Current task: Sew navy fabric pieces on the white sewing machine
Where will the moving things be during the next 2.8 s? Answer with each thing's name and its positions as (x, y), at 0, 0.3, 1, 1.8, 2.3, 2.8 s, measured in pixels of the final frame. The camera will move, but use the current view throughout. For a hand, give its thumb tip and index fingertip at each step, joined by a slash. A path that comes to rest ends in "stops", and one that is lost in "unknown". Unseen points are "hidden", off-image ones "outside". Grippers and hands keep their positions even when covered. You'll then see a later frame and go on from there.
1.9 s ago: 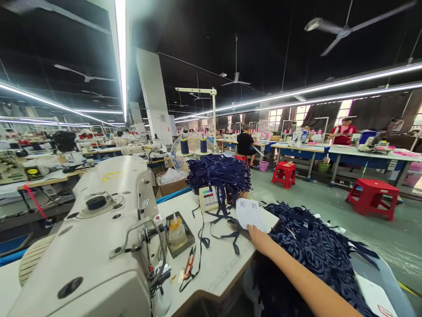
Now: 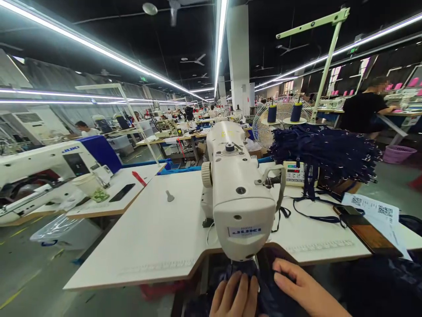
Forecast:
navy patterned fabric piece: (264, 295) (279, 288) (237, 293) (249, 284) (251, 279) (250, 280)
right hand: (274, 273)/(282, 286) (309, 280)/(319, 289) (267, 262)/(266, 264) (259, 264)/(259, 266) (256, 260)/(243, 255) (255, 256)/(253, 269)

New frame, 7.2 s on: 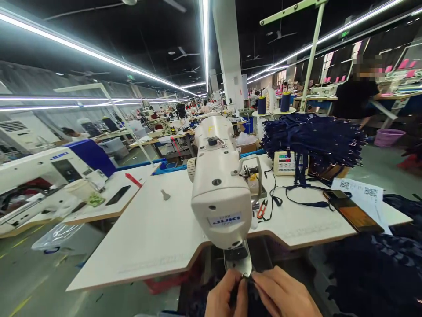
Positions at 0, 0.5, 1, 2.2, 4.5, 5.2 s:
navy patterned fabric piece: (247, 295) hidden hidden (256, 311) hidden (246, 281)

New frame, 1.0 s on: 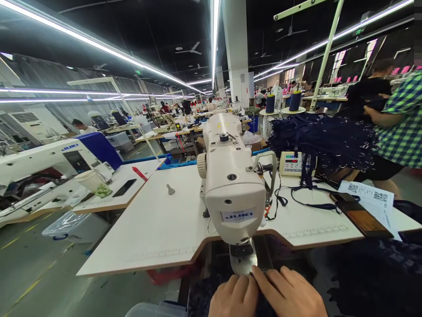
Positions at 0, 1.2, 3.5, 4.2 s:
navy patterned fabric piece: hidden (261, 305) hidden (252, 276)

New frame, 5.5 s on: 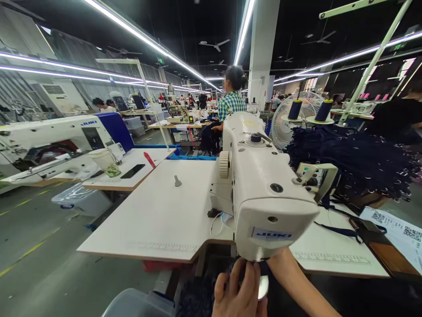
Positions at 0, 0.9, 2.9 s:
navy patterned fabric piece: (264, 273) (263, 269) (196, 316)
left hand: (265, 291)/(258, 267) (263, 289)/(256, 266) outside

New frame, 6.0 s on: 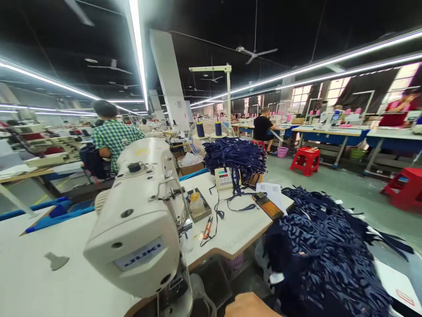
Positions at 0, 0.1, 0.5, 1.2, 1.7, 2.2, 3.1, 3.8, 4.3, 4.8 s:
navy patterned fabric piece: hidden hidden hidden outside (180, 312) (179, 310) (179, 309) (197, 303) outside outside

